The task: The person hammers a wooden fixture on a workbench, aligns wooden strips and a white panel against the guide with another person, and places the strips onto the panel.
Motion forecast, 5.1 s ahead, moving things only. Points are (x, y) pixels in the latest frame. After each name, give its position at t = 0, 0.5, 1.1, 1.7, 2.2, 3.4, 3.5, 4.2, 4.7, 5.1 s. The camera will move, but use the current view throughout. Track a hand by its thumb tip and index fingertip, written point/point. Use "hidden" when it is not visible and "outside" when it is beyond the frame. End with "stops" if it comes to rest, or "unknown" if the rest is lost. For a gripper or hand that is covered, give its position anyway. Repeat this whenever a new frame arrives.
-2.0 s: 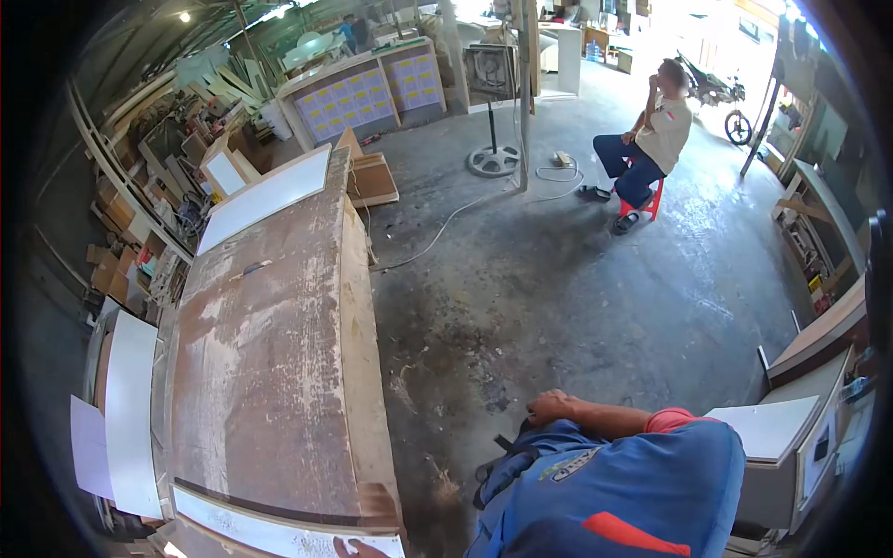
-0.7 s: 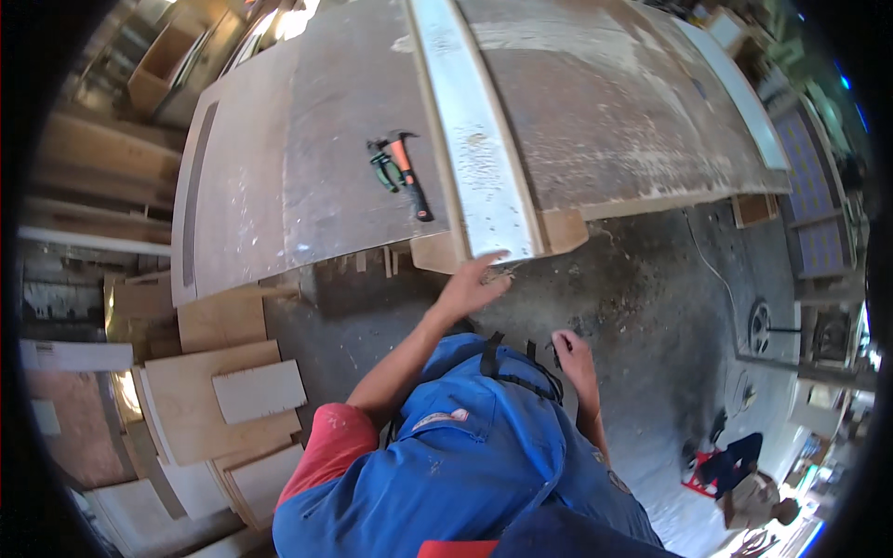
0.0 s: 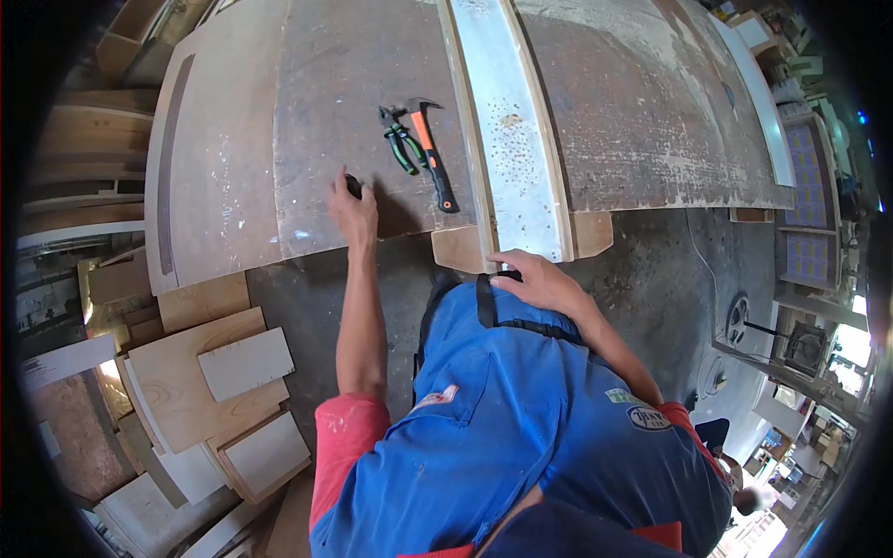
orange and black claw hammer: (431, 153) (424, 135) (541, 118) (548, 122) (548, 123) outside outside (436, 12) (434, 67) (434, 67)
left hand: (363, 181)/(341, 164) (439, 180)/(418, 149) (536, 176)/(522, 136) (491, 154)/(477, 120) (492, 154)/(478, 121) unknown
right hand: (496, 278)/(493, 252) (572, 225)/(569, 213) (528, 151)/(522, 146) (558, 143)/(564, 146) (559, 140)/(565, 145) outside outside (441, 38)/(439, 13) (505, 105)/(503, 90) (577, 330)/(576, 331)

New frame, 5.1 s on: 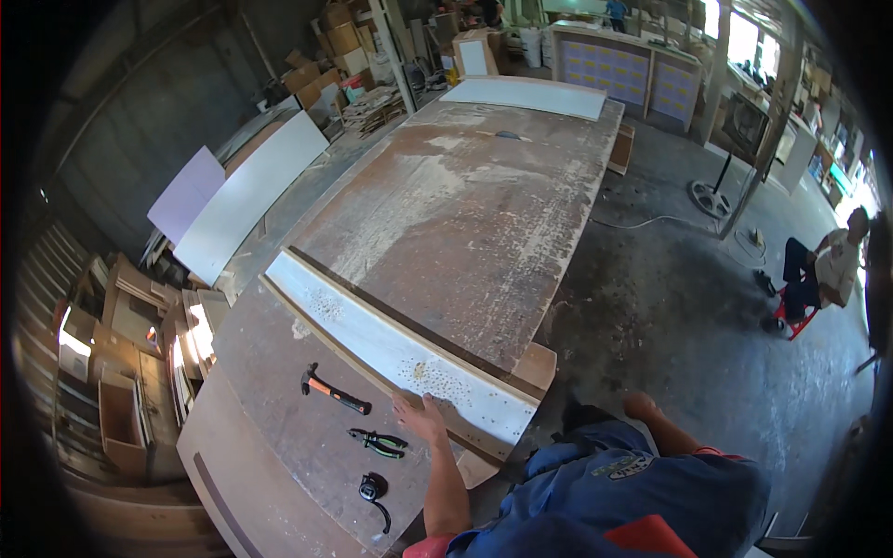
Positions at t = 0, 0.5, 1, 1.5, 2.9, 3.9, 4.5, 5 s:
left hand: (428, 393)/(393, 391) (450, 361)/(423, 355) (499, 322)/(474, 338) (490, 342)/(471, 354) (607, 116)/(607, 115) (627, 113)/(618, 114) (646, 120)/(626, 114) (626, 120)/(613, 115)
right hand: (620, 405)/(622, 404) (643, 438)/(640, 440) (695, 355)/(693, 354) (683, 345)/(681, 347) (664, 187)/(662, 190) (588, 97)/(586, 91) (587, 98)/(590, 101) (586, 99)/(587, 93)

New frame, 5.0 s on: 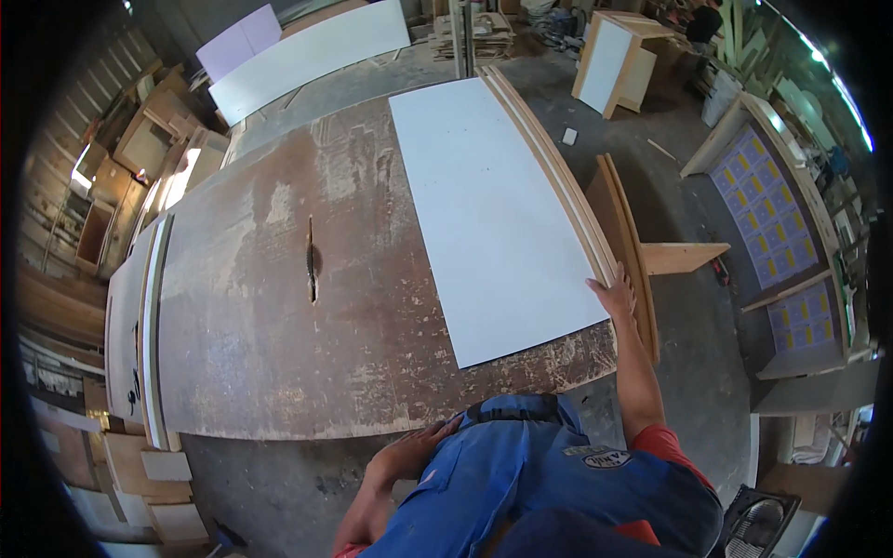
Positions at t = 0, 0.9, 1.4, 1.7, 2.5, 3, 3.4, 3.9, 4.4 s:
bundle of long wooden strips: (558, 170) (567, 168) (511, 210) (491, 207) (449, 294) (407, 378) (345, 463) (255, 416) (225, 366)
left hand: (441, 452)/(460, 412) (439, 455)/(455, 404) (479, 309)/(475, 292) (501, 314)/(498, 314) (447, 461)/(434, 463) (373, 499)/(364, 497) (309, 523)/(299, 515) (203, 457)/(185, 444) (181, 406)/(166, 391)
right hand: (599, 272)/(624, 260) (615, 273)/(636, 263) (517, 333)/(523, 325) (488, 359)/(493, 350) (484, 400)/(483, 387) (435, 407)/(434, 384) (364, 444)/(341, 431) (252, 429)/(249, 418) (212, 376)/(206, 363)

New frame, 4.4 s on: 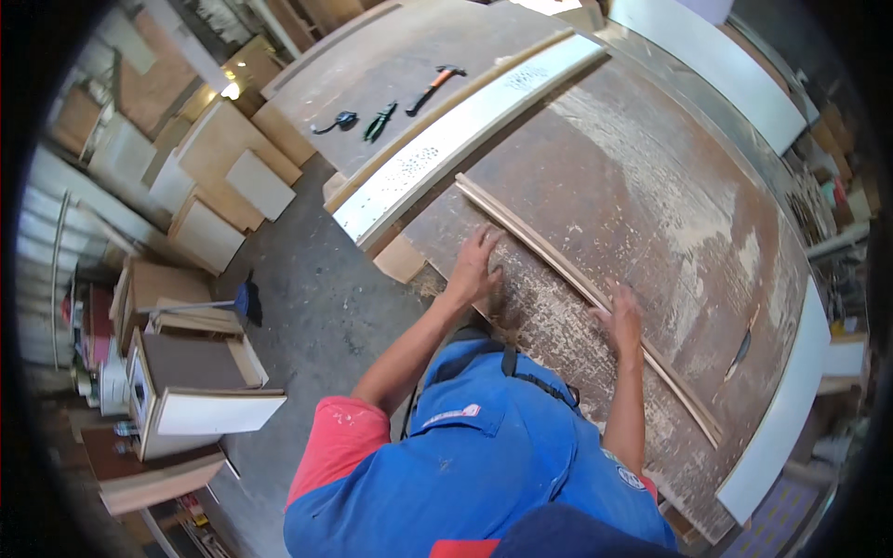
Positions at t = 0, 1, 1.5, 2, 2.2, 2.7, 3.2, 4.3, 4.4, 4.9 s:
bundle of long wooden strips: (589, 289) (589, 274) (586, 275) (585, 268) (585, 266) (603, 285) (592, 274) (595, 272) (600, 274) (623, 278)
left hand: (499, 265)/(503, 229) (524, 215)/(536, 195) (528, 211)/(539, 192) (522, 201)/(532, 193) (515, 191)/(519, 181) (509, 188)/(513, 181) (512, 185)/(516, 179) (505, 180)/(514, 171) (504, 180)/(513, 173) (491, 180)/(499, 165)
right hand: (599, 305)/(608, 286) (587, 285)/(590, 268) (594, 279)/(594, 270) (590, 273)/(595, 265) (581, 270)/(585, 261) (607, 286)/(634, 284) (611, 295)/(623, 277) (616, 302)/(625, 281) (612, 309)/(628, 293) (536, 448)/(547, 449)

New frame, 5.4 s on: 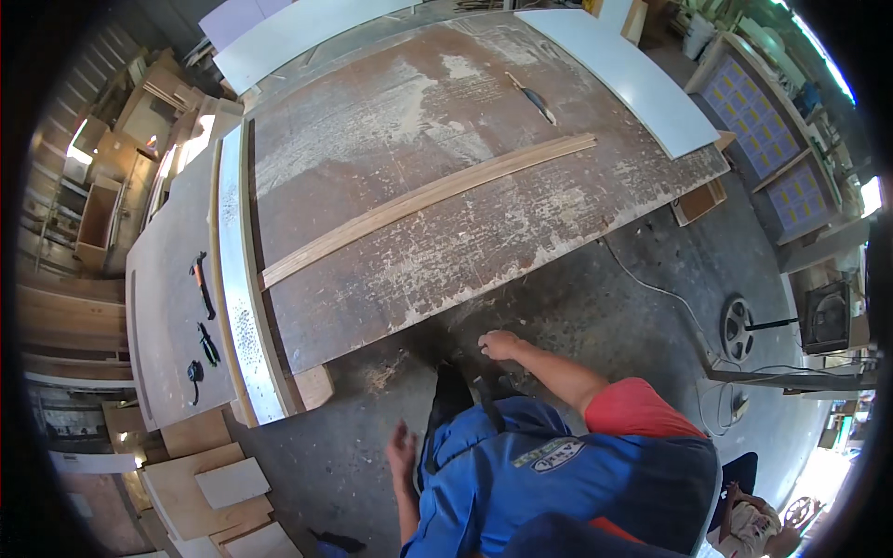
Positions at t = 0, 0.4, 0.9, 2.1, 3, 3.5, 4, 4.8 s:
small white panel with notched edges: (232, 483) (232, 483) (232, 483) (232, 483) (243, 473) (262, 503) (326, 520) (402, 420)
left hand: (407, 428)/(404, 420) (431, 478)/(435, 478) (400, 529)/(401, 526) (315, 557)/(321, 556) (223, 471)/(232, 462) (238, 485)/(252, 484) (281, 543)/(304, 529) (283, 424)/(307, 415)
right hand: (483, 348)/(484, 342) (512, 378)/(516, 376) (427, 427)/(430, 419) (219, 482)/(222, 486) (227, 489)/(222, 487) (248, 506)/(249, 507) (282, 537)/(284, 540) (444, 489)/(443, 465)

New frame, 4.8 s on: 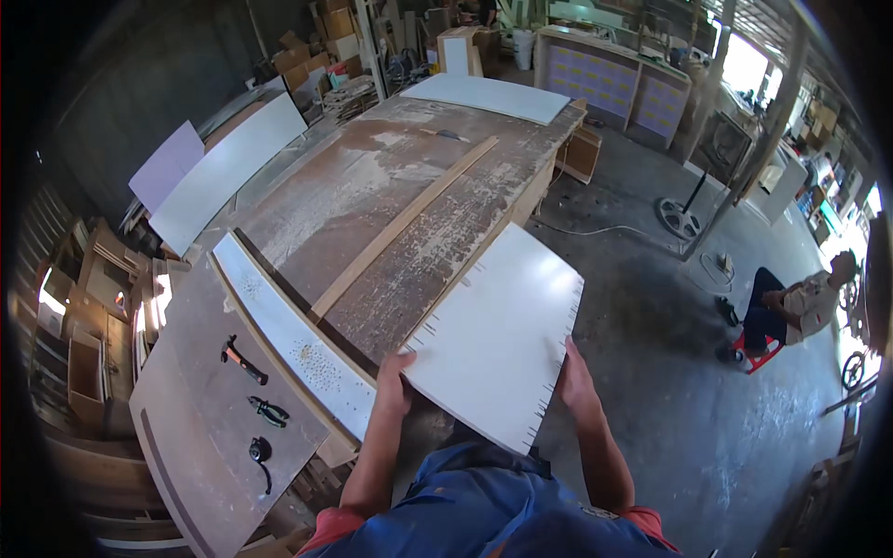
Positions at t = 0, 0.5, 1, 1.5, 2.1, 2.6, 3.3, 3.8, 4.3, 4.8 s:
bundle of long wooden strips: (406, 216) (406, 216) (406, 216) (409, 221) (406, 237) (399, 241) (392, 241) (387, 243) (394, 230) (420, 211)
small white panel with notched edges: (495, 335) (477, 265) (443, 266) (445, 289) (427, 300) (415, 301) (412, 298) (403, 295) (402, 292) (409, 266)
left hand: (410, 351)/(426, 343) (409, 273)/(410, 270) (367, 299)/(364, 301) (343, 284)/(326, 275) (360, 280)/(350, 277) (359, 277)/(355, 277) (357, 276)/(351, 273) (350, 277)/(349, 271) (347, 277)/(347, 272) (336, 283)/(330, 277)
right hand: (565, 334)/(549, 332) (517, 268)/(511, 262) (496, 252)/(485, 254) (477, 288)/(471, 290) (463, 282)/(457, 290) (452, 293)/(458, 305) (455, 305)/(462, 299) (445, 307)/(426, 298) (443, 305)/(422, 295) (521, 257)/(521, 244)

